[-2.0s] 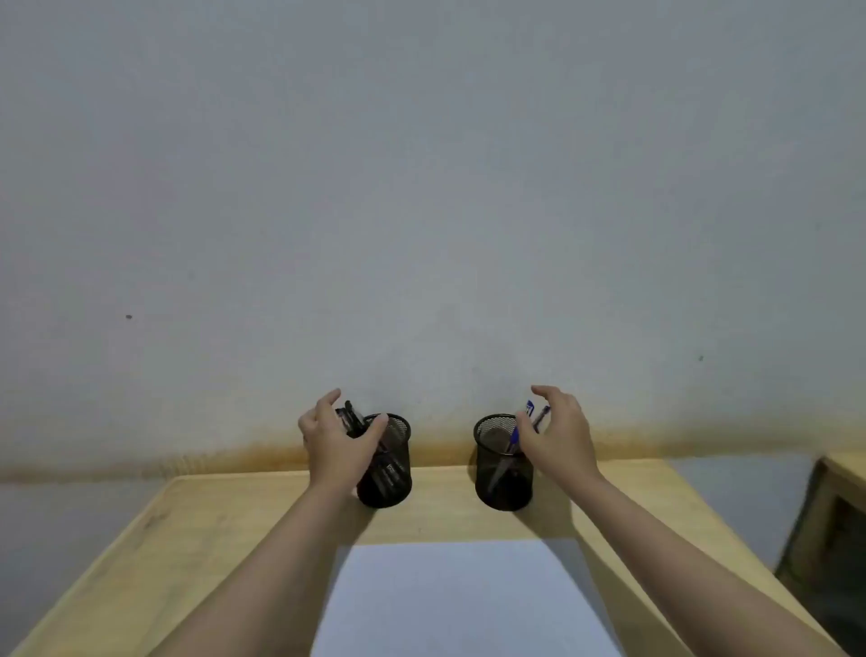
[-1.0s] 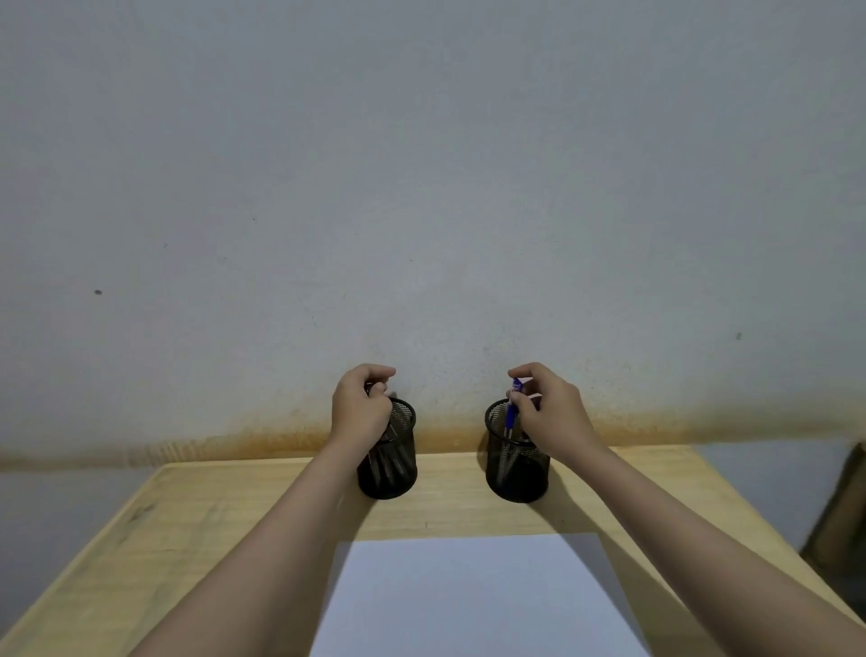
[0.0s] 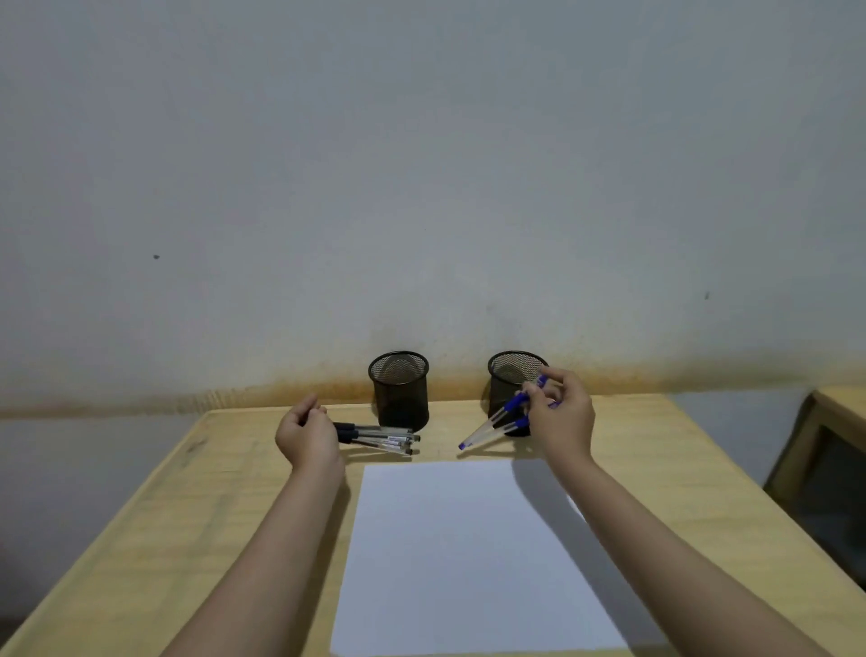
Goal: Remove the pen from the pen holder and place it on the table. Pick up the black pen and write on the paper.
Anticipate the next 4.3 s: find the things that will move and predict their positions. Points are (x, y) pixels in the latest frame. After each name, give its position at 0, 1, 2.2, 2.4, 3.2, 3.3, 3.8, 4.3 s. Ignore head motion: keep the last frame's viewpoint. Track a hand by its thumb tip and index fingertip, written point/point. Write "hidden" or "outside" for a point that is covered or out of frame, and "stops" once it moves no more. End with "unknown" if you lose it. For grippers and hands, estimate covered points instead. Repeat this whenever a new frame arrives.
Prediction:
black pen with barcode label: (376, 439) (412, 464) (397, 490) (404, 482) (430, 499) (430, 504) (462, 464) (459, 473)
black gel pen: (376, 436) (407, 458) (370, 492) stops
black gel pen: (379, 433) (396, 454) stops
pair of blue pens: (506, 419) (514, 452) (530, 455) stops
clear pen cap with black clip: hidden hidden (357, 501) (357, 494) (362, 510) (359, 513) (294, 522) (280, 526)
left hand: (318, 414)/(315, 397) (403, 494)/(389, 461) (361, 514)/(362, 478) (361, 498)/(371, 478) (374, 511)/(383, 509) (371, 517)/(380, 518) (286, 529)/(295, 511) (371, 573)/(371, 515)
right hand: (531, 382)/(538, 371) (536, 433)/(550, 423) (446, 479)/(441, 481) (460, 466)/(456, 465) (407, 497)/(406, 500) (404, 501)/(403, 507) (430, 460)/(428, 463) (422, 474)/(427, 485)

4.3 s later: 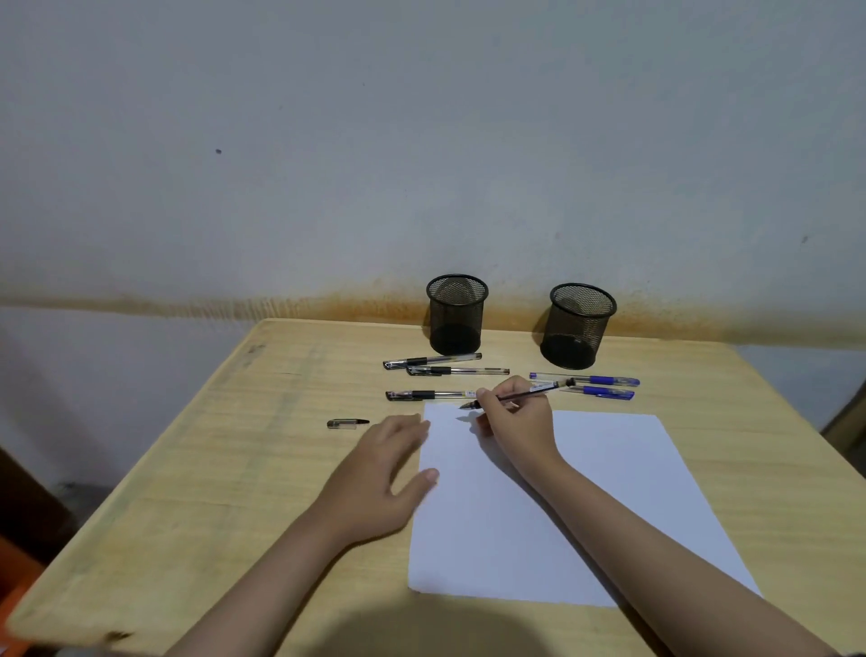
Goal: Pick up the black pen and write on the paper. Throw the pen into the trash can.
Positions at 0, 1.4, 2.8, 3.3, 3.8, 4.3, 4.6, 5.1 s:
black pen with barcode label: (518, 394) (478, 384) (496, 379) (471, 364) (492, 384) (534, 430) (589, 477) outside
clear pen cap with black clip: (348, 423) (348, 423) (356, 420) (370, 401) (429, 406) (473, 424) (534, 442) outside
left hand: (436, 472)/(432, 423) (441, 486)/(439, 425) (364, 429)/(364, 409) (365, 416)/(370, 402) (413, 408)/(424, 392) (447, 421)/(464, 409) (505, 432)/(532, 419) outside
right hand: (480, 392)/(486, 402) (446, 392)/(456, 398) (449, 369)/(465, 387) (437, 363)/(437, 369) (455, 383)/(458, 389) (488, 440)/(485, 419) (570, 453)/(561, 455) outside

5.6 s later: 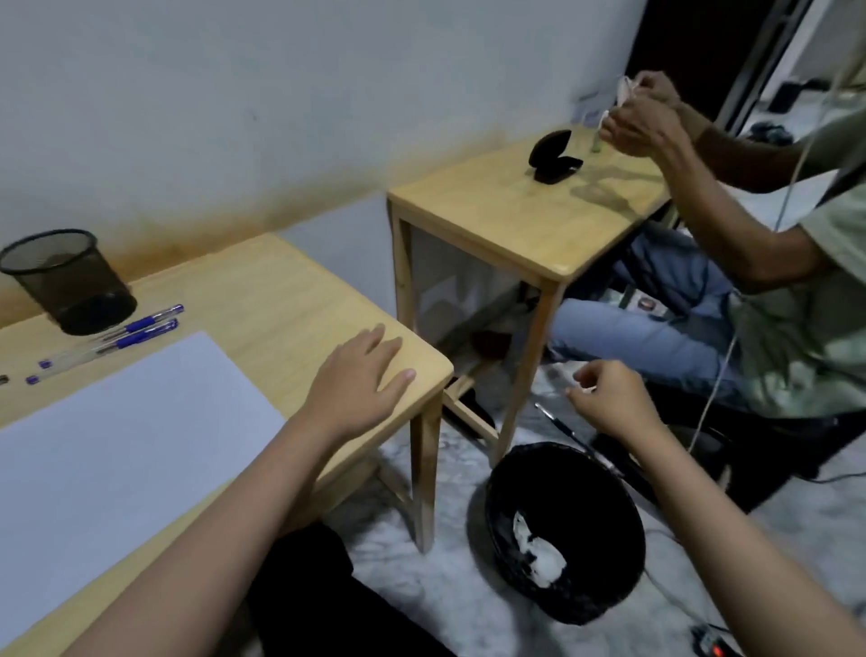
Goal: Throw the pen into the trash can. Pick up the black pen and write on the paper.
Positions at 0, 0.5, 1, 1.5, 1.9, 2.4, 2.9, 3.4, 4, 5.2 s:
black gel pen: outside outside outside outside outside outside outside outside (10, 396) outside
left hand: (411, 365)/(401, 331) (391, 360)/(381, 328) (43, 465)/(34, 430) outside outside outside outside outside outside outside
right hand: (566, 388)/(581, 392) (482, 337)/(485, 330) (138, 387)/(141, 379) outside outside outside outside outside outside outside

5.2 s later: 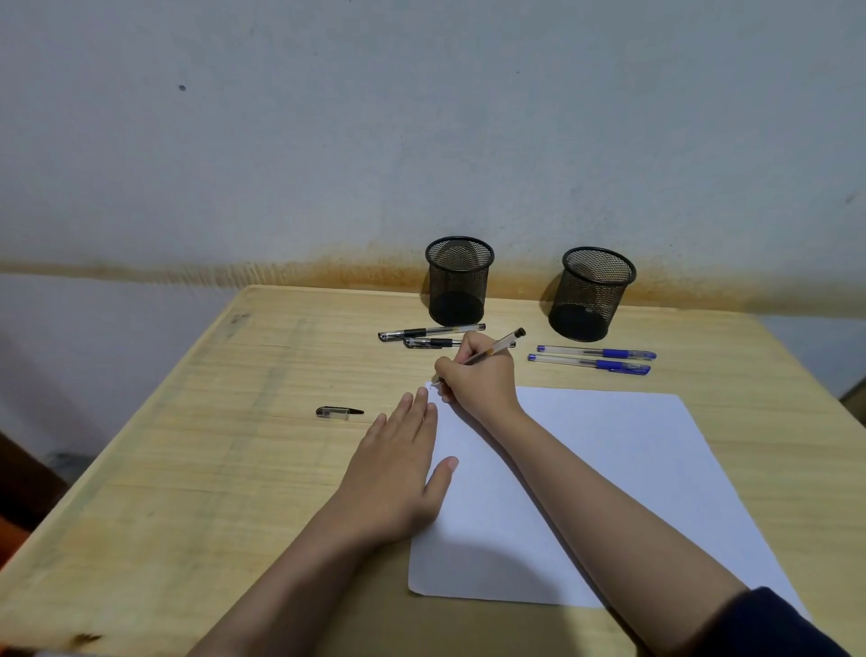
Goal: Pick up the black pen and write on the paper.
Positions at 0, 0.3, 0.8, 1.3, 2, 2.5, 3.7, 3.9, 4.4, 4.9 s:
black gel pen: (479, 356) (479, 357) (487, 356) (496, 355) (463, 360) (496, 372) (380, 447) (359, 436) stops
clear pen cap with black clip: (338, 412) (338, 412) (338, 412) (338, 412) (360, 403) (395, 389) (378, 394) (365, 386) stops
left hand: (450, 453)/(433, 391) (451, 450)/(434, 389) (451, 452)/(434, 391) (451, 452)/(437, 394) (359, 415)/(367, 405) (392, 404)/(397, 391) (333, 453)/(319, 408) (325, 459)/(314, 410) stops
right hand: (445, 365)/(455, 368) (444, 366)/(455, 370) (451, 367)/(464, 369) (455, 355)/(471, 364) (435, 361)/(436, 367) (459, 369)/(458, 373) (363, 428)/(378, 415) (353, 418)/(363, 421) (420, 351)/(419, 354) (441, 341)/(441, 336)

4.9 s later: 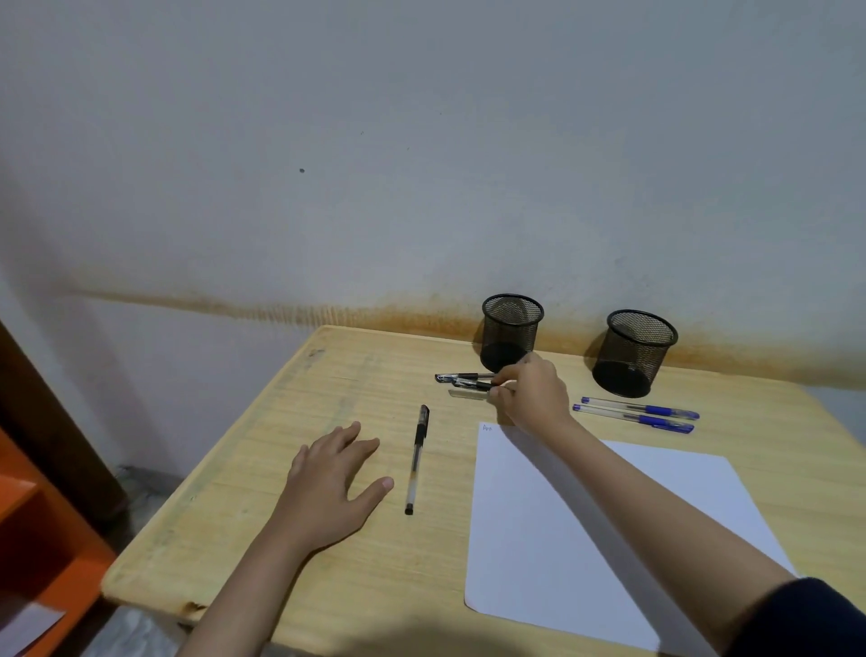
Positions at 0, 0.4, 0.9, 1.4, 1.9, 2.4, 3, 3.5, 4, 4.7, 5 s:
black gel pen: (495, 386) (510, 447) (588, 467) (601, 472) (631, 448) (606, 445) (567, 399) (550, 403) (550, 403) (556, 402) (566, 402)
clear pen cap with black clip: (464, 382) (460, 444) (488, 446) (480, 447) (364, 440) (376, 449) stops
left hand: (390, 479)/(380, 437) (454, 464)/(450, 420) (488, 454)/(500, 444) (474, 449)/(486, 445) (359, 444)/(365, 447) (382, 430)/(378, 429) (531, 498)/(498, 439) stops
right hand: (493, 385)/(493, 381) (505, 430)/(494, 422) (550, 449)/(557, 451) (525, 437)/(519, 444) (571, 417)/(566, 426) (553, 429)/(554, 428) (511, 393)/(528, 405) (512, 408)/(520, 414) (510, 410)/(519, 415) (517, 409)/(530, 415) (522, 399)/(537, 410)

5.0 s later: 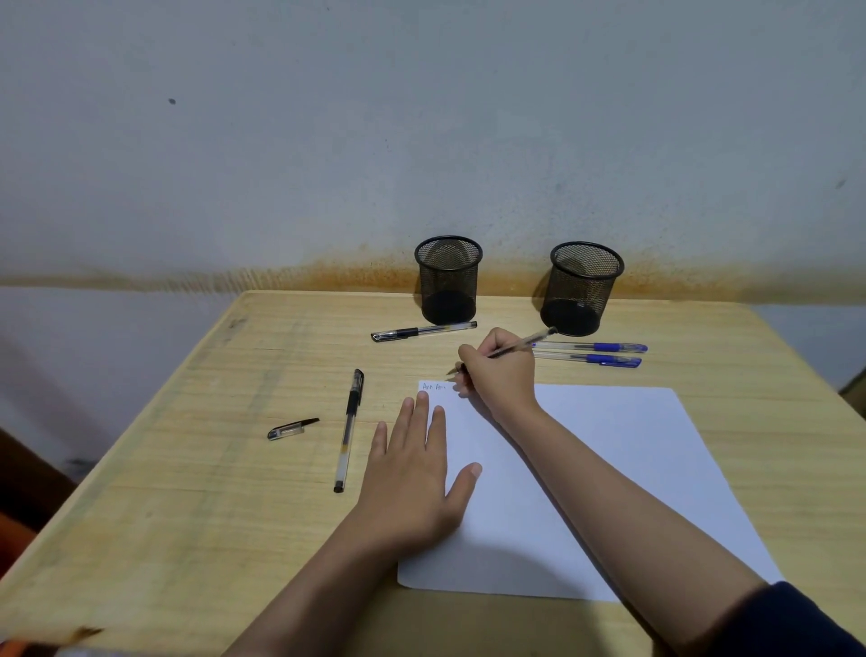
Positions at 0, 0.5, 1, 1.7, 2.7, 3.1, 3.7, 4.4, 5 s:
black gel pen: (502, 351) (465, 352) (427, 391) (456, 403) (366, 438) (369, 432) (369, 430) hidden hidden
black gel pen: (424, 331) (424, 331) (424, 331) (424, 331) (424, 331) (424, 331) (415, 337) (458, 374) (507, 365)
clear pen cap with black clip: (291, 428) (305, 424) (313, 412) (375, 413) (374, 389) (373, 382) (373, 383) hidden hidden
left hand: (470, 456)/(438, 396) (318, 421)/(309, 396) (309, 420)/(317, 409) (370, 409)/(387, 402) (319, 437)/(310, 396) (315, 442)/(310, 393) (310, 442)/(310, 393) (416, 406)/(418, 384) (427, 385)/(436, 378)
right hand: (462, 351)/(478, 362) (432, 351)/(439, 359) (392, 392)/(399, 394) (406, 403)/(418, 409) (366, 413)/(380, 402) (368, 396)/(379, 395) (415, 332)/(411, 336) (459, 374)/(443, 367) (469, 373)/(461, 370)

